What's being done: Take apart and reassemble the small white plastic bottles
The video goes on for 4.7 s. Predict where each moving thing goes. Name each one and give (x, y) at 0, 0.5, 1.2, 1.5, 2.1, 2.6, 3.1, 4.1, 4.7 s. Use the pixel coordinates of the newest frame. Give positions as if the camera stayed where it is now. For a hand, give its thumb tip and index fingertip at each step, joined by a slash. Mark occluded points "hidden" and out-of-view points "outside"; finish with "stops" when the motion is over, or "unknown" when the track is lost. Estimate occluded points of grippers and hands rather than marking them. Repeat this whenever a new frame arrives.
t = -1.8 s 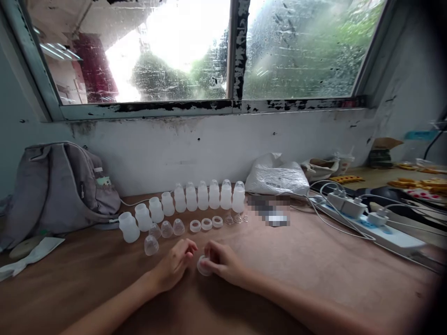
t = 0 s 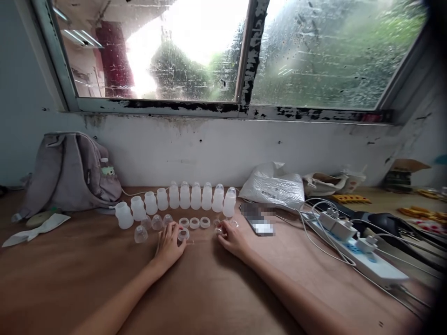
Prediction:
small white plastic bottle: (174, 197) (174, 197) (173, 196) (174, 197) (202, 244) (204, 240) (212, 239) stops
clear domed bottle cap: (173, 186) (173, 186) (174, 186) (174, 185) (175, 239) (179, 241) (187, 249) stops
white plastic screw ring: (173, 191) (173, 191) (173, 190) (176, 204) (184, 240) (188, 238) (195, 244) stops
left hand: (183, 239)/(183, 231) (181, 242)/(184, 233) (175, 198)/(176, 186) (176, 188)/(173, 183) (179, 241)/(173, 236) (186, 253)/(185, 234) (191, 261)/(190, 244) (192, 262)/(194, 245) (191, 261)/(190, 252)
right hand: (219, 234)/(219, 230) (220, 231)/(220, 226) (222, 227)/(222, 225) (223, 225)/(223, 223) (216, 227)/(209, 236) (210, 232)/(209, 241) (216, 228)/(213, 235) (217, 227)/(218, 235) (215, 229)/(217, 241)

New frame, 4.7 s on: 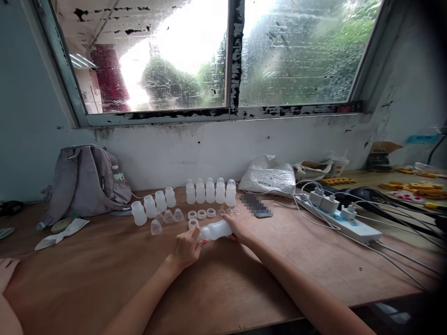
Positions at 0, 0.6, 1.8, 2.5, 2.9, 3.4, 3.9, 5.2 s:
small white plastic bottle: (219, 229) (215, 229) (218, 227) (222, 221) (222, 224) (218, 227) (213, 231) (214, 219)
clear domed bottle cap: (200, 235) (195, 236) (196, 228) (168, 224) stops
white plastic screw ring: (205, 234) (201, 234) (203, 227) (208, 223) (208, 227) (203, 228) (198, 234) (191, 236)
clear silicone nipple: hidden hidden hidden (202, 223) (201, 228) (197, 230) hidden (189, 237)
left hand: (204, 240)/(202, 234) (195, 223)/(197, 235) (199, 234)/(202, 223) (171, 225)/(170, 217) (171, 227)/(173, 219) (195, 237)/(195, 220) (202, 237)/(200, 229) (190, 226)/(184, 239)

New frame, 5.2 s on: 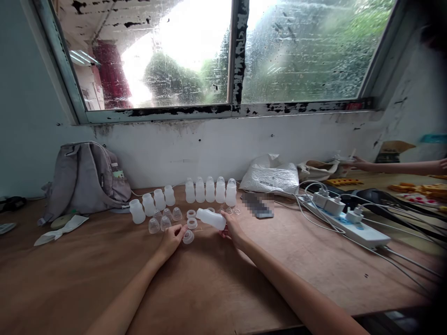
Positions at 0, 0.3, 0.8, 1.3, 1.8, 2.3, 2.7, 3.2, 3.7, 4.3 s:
small white plastic bottle: (212, 219) (211, 216) (203, 211) (181, 193) stops
white plastic screw ring: (188, 236) (196, 239) (196, 239) (196, 239) (196, 238) (196, 239) (200, 236) (201, 238) (206, 235) (203, 222)
clear silicone nipple: (186, 237) (196, 238) (196, 238) (196, 238) (195, 237) (196, 237) (200, 234) (202, 235) (234, 210) (231, 217)
left hand: (187, 226)/(181, 239) (191, 228)/(191, 232) (194, 202)/(194, 203) (179, 190)/(180, 190) (179, 190)/(181, 187) (183, 196)/(187, 190) (195, 232)/(202, 227) (196, 235)/(203, 232) (199, 245)/(207, 241) (198, 232)/(200, 221)
right hand: (221, 211)/(218, 217) (219, 212)/(213, 217) (220, 211)/(214, 213) (206, 230)/(204, 227) (202, 236)/(200, 230) (200, 241)/(194, 232) (199, 240)/(202, 235) (201, 237)/(207, 234) (233, 210)/(234, 208) (233, 219)/(233, 211)

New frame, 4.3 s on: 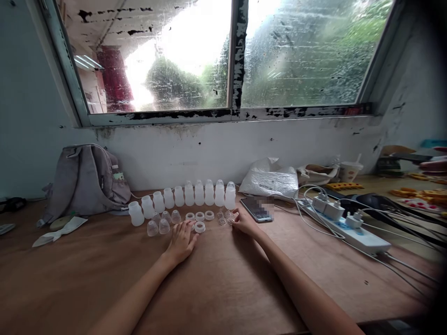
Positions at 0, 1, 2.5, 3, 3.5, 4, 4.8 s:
small white plastic bottle: (189, 195) (189, 195) (213, 231) (218, 230) (231, 219) (225, 226) (209, 233)
clear domed bottle cap: (189, 184) (189, 184) (194, 237) (201, 243) (185, 234) (176, 223) (174, 225)
white plastic screw ring: (189, 188) (189, 188) (201, 235) (208, 238) (220, 221) (215, 232) (194, 237)
clear silicone nipple: hidden hidden hidden hidden (215, 222) (210, 236) hidden
left hand: (196, 236)/(199, 224) (193, 236)/(196, 227) (196, 238)/(196, 231) (208, 246)/(203, 238) (188, 239)/(187, 229) (177, 226)/(175, 215) (196, 245)/(199, 226)

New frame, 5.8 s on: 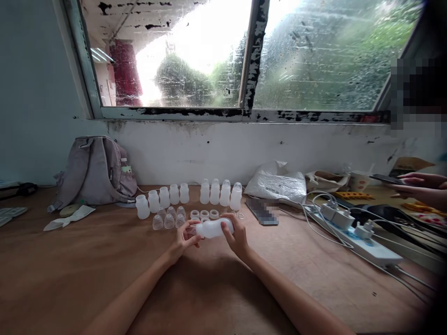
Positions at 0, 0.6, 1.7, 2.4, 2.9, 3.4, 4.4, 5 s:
small white plastic bottle: (216, 228) (214, 229) (211, 227) (219, 219) (216, 213) (198, 190) stops
white plastic screw ring: (200, 230) (201, 231) (194, 229) (227, 257) (227, 257) (227, 257) (224, 259) (219, 235)
clear silicone nipple: (193, 231) (194, 233) (187, 229) (226, 255) (226, 255) (226, 255) (226, 254) (221, 231)
left hand: (202, 236)/(201, 223) (198, 232)/(195, 245) (184, 218)/(181, 237) (203, 238)/(203, 239) (210, 212)/(208, 204) (196, 190)/(199, 184) (206, 230)/(209, 228) (208, 233)/(211, 234)
right hand: (223, 222)/(221, 219) (224, 219)/(220, 222) (219, 219)/(216, 218) (226, 214)/(221, 218) (225, 212)/(219, 216) (225, 216)/(229, 212) (223, 266)/(219, 255) (216, 228)/(221, 234)

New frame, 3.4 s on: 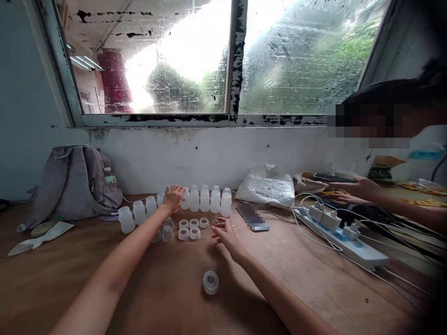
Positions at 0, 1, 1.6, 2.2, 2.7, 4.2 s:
white plastic screw ring: (210, 283) (207, 279) (206, 248) (203, 243) (203, 244) (206, 232)
clear silicone nipple: (210, 279) (207, 274) (205, 245) (203, 241) (206, 236) (235, 228)
left hand: (184, 198)/(187, 192) (194, 242)/(197, 239) (195, 245)/(199, 245) (197, 249)/(204, 241) (197, 249)/(204, 244) (195, 212)/(198, 201)
right hand: (213, 226)/(217, 220) (211, 282)/(207, 269) (205, 238)/(210, 245) (207, 237)/(205, 237) (207, 236)/(208, 231) (235, 231)/(237, 224)

